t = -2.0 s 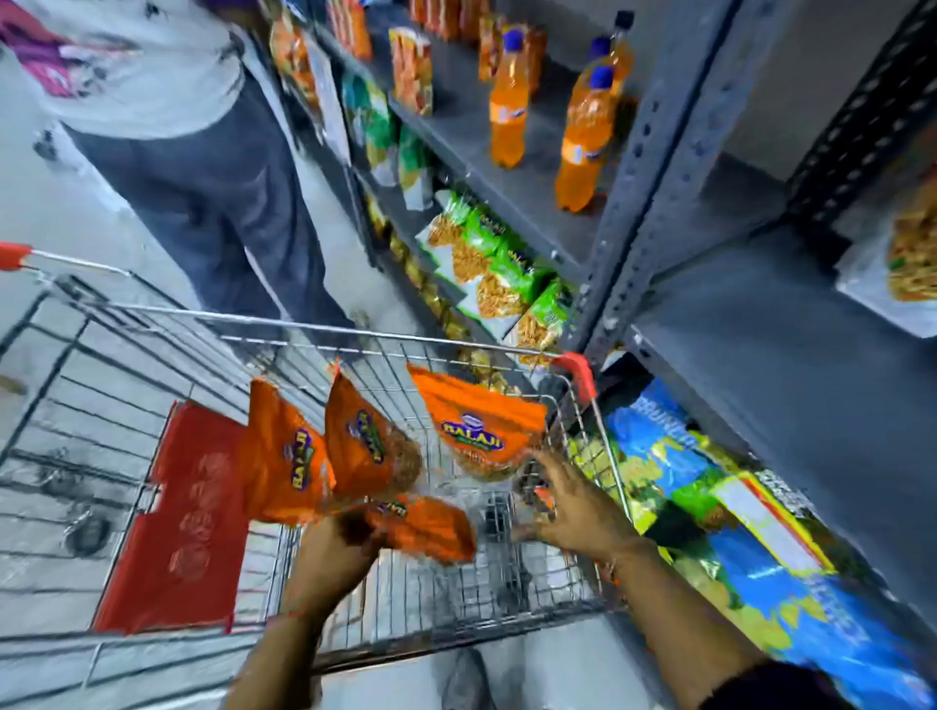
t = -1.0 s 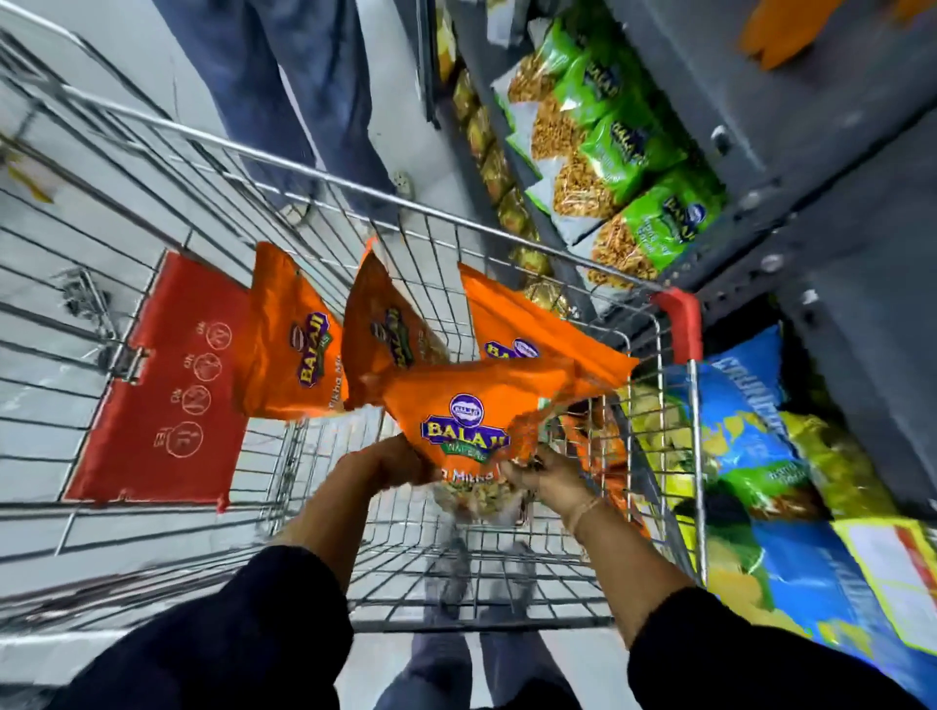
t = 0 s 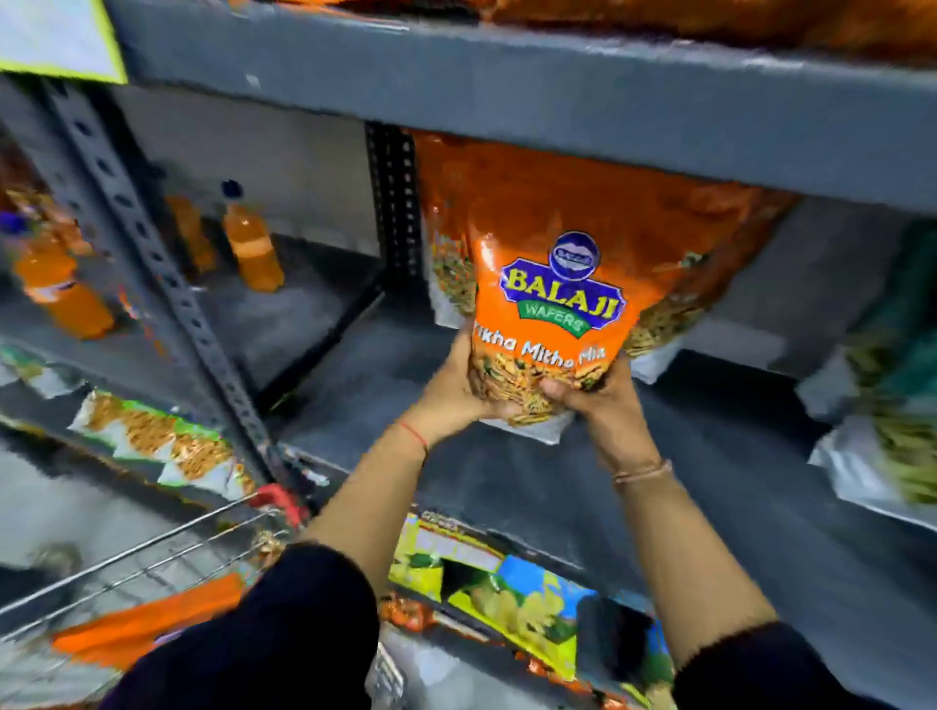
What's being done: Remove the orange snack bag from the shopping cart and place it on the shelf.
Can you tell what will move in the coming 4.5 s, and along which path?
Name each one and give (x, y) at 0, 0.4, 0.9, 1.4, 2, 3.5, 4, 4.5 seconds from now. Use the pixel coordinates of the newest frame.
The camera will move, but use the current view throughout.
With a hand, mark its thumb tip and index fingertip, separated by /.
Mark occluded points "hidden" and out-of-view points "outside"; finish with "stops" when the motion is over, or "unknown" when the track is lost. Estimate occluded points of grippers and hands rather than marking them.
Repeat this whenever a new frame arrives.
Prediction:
orange Balaji snack bag: (559, 293) (605, 283) (615, 285) (613, 285) (634, 283) stops
orange Balaji snack bag: (154, 627) (154, 627) (154, 627) (154, 627) (154, 627) (463, 463) (792, 377) (763, 332)
left hand: (526, 413)/(498, 326) (558, 377)/(532, 313) (576, 381)/(539, 319) (558, 405)/(536, 348) (280, 578)/(260, 571) (411, 581)/(367, 518) (716, 442)/(691, 399) (703, 454)/(669, 405)
right hand: (541, 388)/(573, 332) (584, 360)/(614, 320) (585, 372)/(621, 332) (572, 395)/(617, 352) (419, 493)/(498, 435) (453, 618)/(489, 516) (755, 487)/(811, 432) (736, 439)/(768, 421)

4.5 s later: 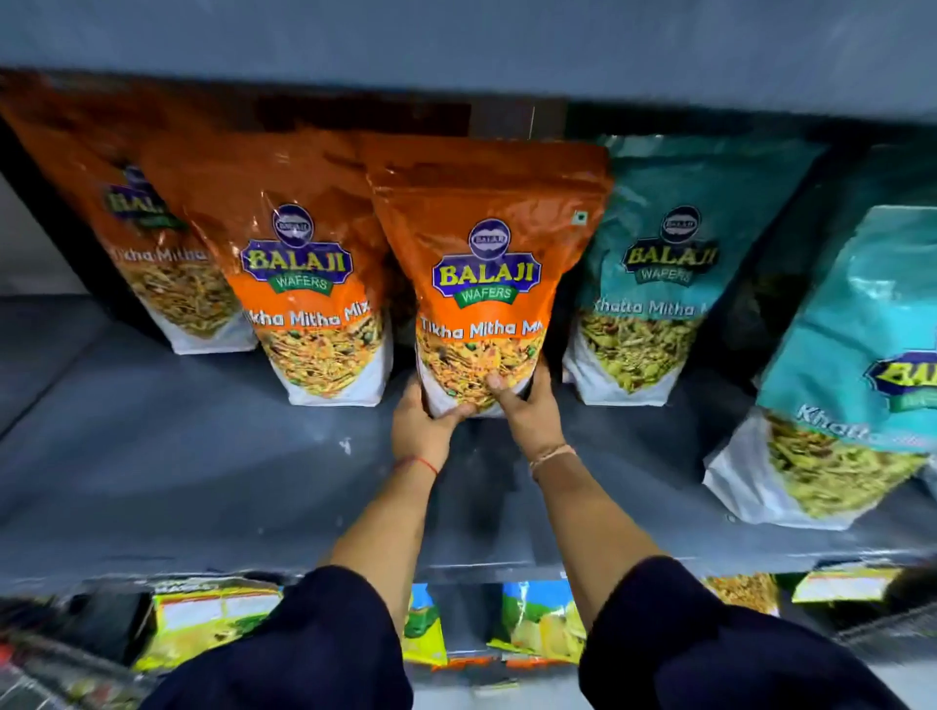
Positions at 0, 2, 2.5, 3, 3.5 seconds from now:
orange Balaji snack bag: (486, 275) hidden (476, 160) stops
orange Balaji snack bag: hidden outside outside outside (479, 363)
left hand: (470, 404)/(434, 367) outside outside (247, 618)/(212, 507) (466, 462)/(421, 391)
right hand: (487, 381)/(515, 355) outside outside (293, 571)/(348, 483) (499, 453)/(546, 399)

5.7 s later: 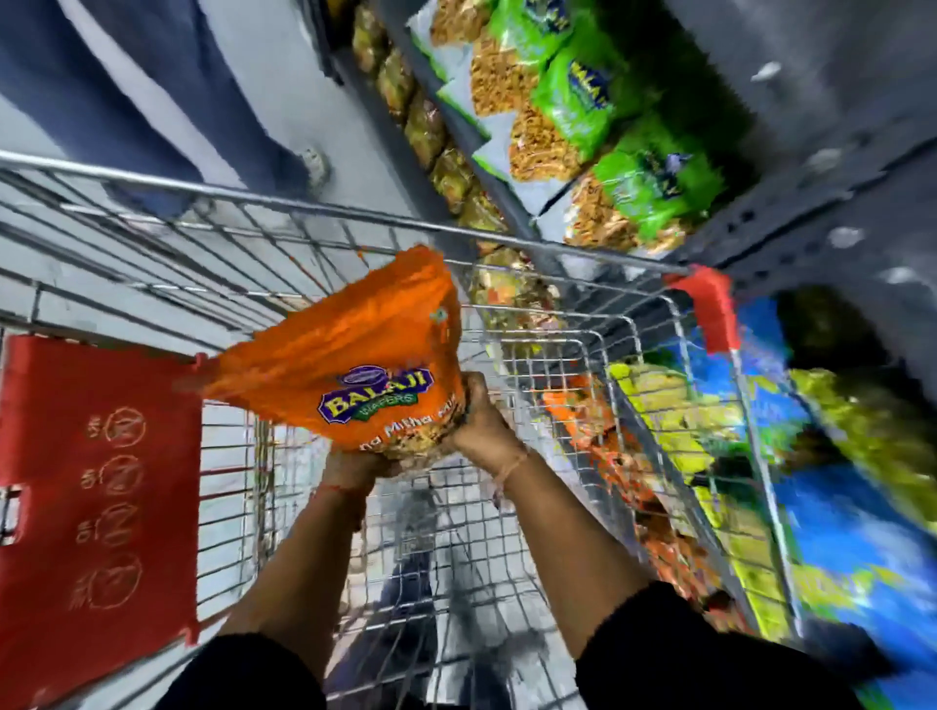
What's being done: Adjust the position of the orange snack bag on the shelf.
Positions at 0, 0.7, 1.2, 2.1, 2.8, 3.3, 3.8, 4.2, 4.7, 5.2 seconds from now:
left hand: (395, 463)/(390, 429) outside outside outside unknown
right hand: (420, 434)/(445, 387) outside outside outside unknown

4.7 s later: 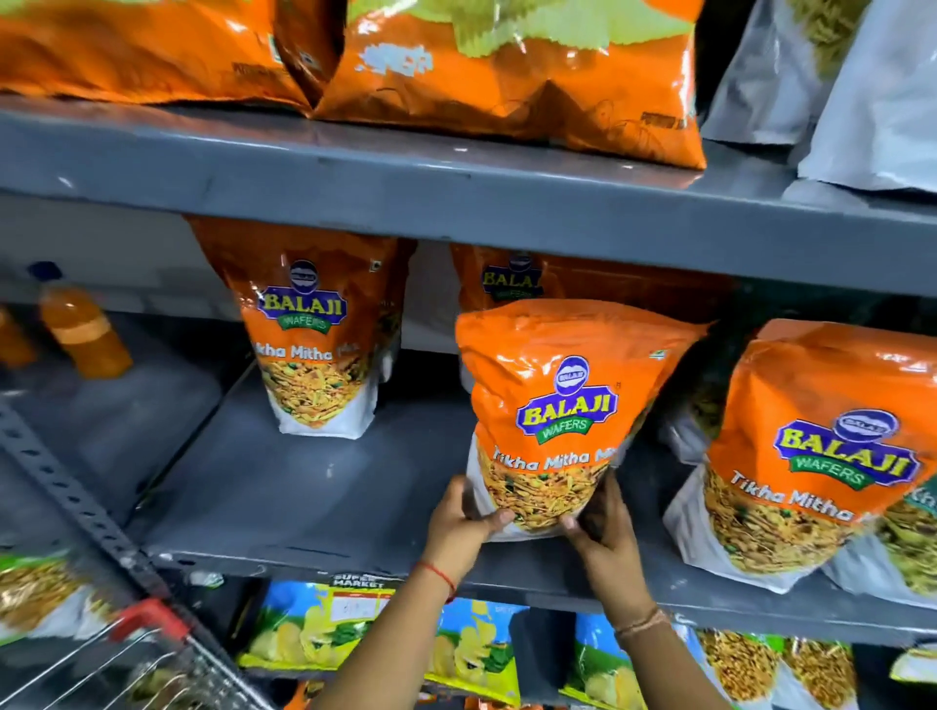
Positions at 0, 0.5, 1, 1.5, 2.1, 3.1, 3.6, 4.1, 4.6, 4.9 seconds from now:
orange Balaji snack bag: (630, 285) (630, 285) (630, 285) (630, 285) (562, 354) (502, 268) stops
orange Balaji snack bag: (559, 417) (296, 391) (267, 392) (233, 399) stops
orange Balaji snack bag: (820, 454) (820, 454) (820, 454) (820, 454) (820, 454) (820, 454) (787, 442) (539, 422) (495, 412) (493, 407)
left hand: (509, 515)/(489, 481) (265, 501)/(259, 480) (225, 497)/(218, 479) (473, 474)/(447, 446) (492, 422)/(498, 434) (588, 510)/(533, 475) (729, 559)/(664, 497) (506, 543)/(485, 503) (463, 527)/(443, 491) (465, 527)/(435, 492)
right hand: (555, 517)/(586, 468) (318, 513)/(351, 474) (284, 512)/(326, 470) (579, 466)/(590, 455) (556, 458)/(576, 424) (638, 580)/(666, 552) (766, 561)/(793, 511) (547, 540)/(565, 497) (500, 528)/(525, 493) (499, 537)/(542, 481)

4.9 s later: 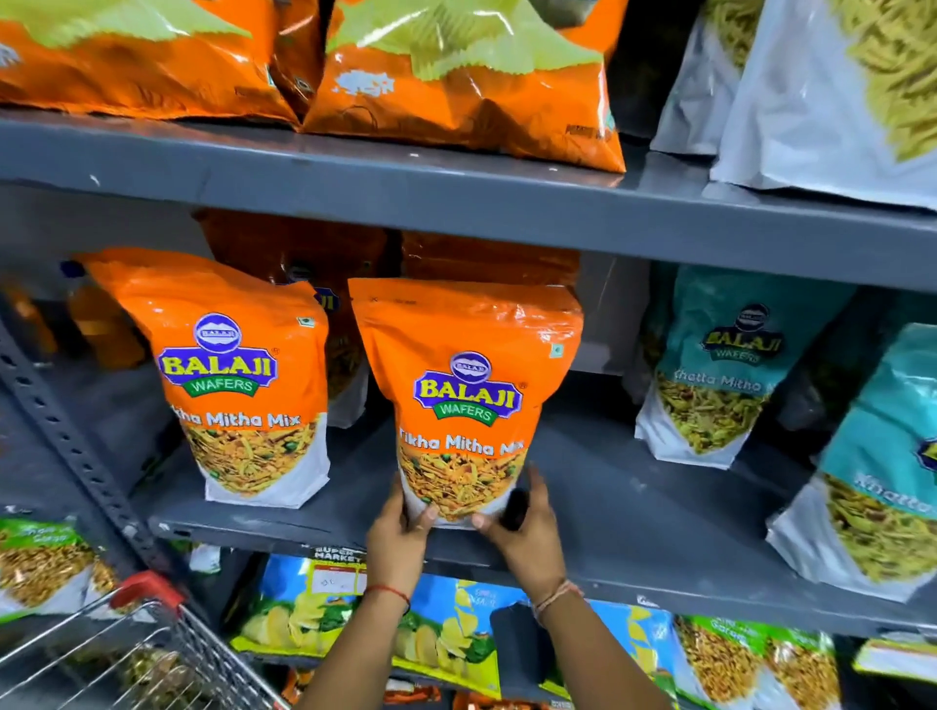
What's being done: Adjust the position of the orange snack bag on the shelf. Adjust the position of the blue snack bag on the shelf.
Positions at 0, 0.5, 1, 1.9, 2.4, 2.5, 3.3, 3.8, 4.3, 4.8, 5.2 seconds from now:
orange Balaji snack bag: (466, 395) (440, 398) (440, 398) (440, 398) (440, 398) (440, 398) hidden hidden hidden hidden hidden
teal-blue Balaji snack bag: (878, 468) (878, 468) (870, 447) (773, 437) (831, 439) stops
left hand: (439, 509)/(413, 477) (752, 569)/(689, 501) (832, 560)/(773, 501) (710, 540)/(666, 497) outside/(898, 605) outside (928, 619)/(926, 575) (877, 589)/(927, 543) outside/(905, 535) outside outside
right hand: (469, 518)/(514, 468) (918, 592)/outside (864, 579)/(882, 525) (758, 553)/(785, 513) outside outside outside outside outside outside outside

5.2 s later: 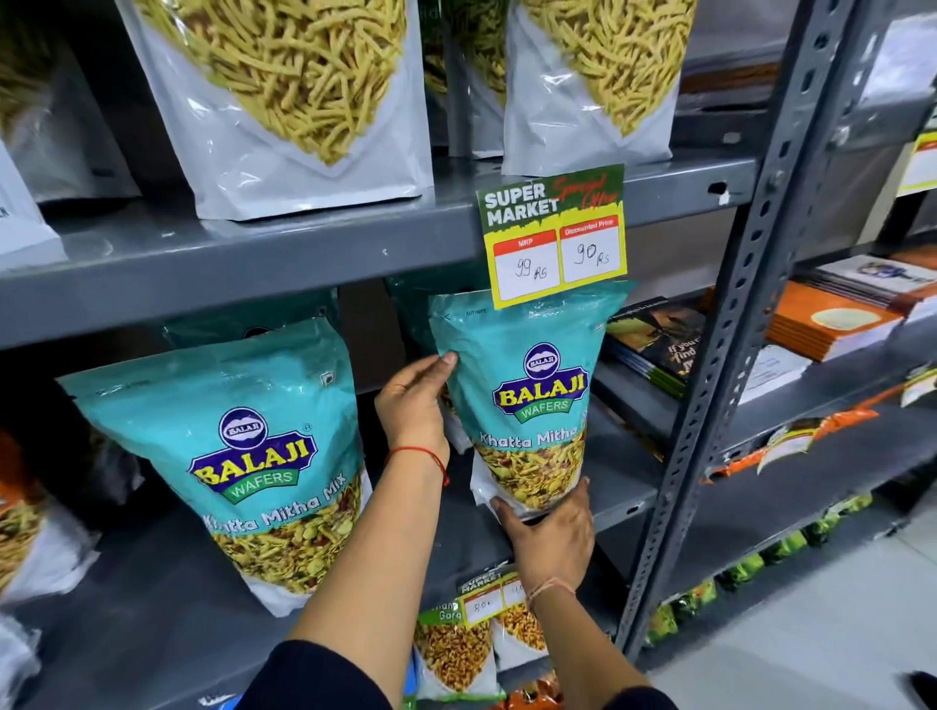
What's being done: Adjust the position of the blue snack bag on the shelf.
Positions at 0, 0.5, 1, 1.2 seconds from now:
left hand: (454, 363)/(445, 358) (474, 458)/(464, 432) (470, 472)/(469, 468) (470, 471)/(469, 461)

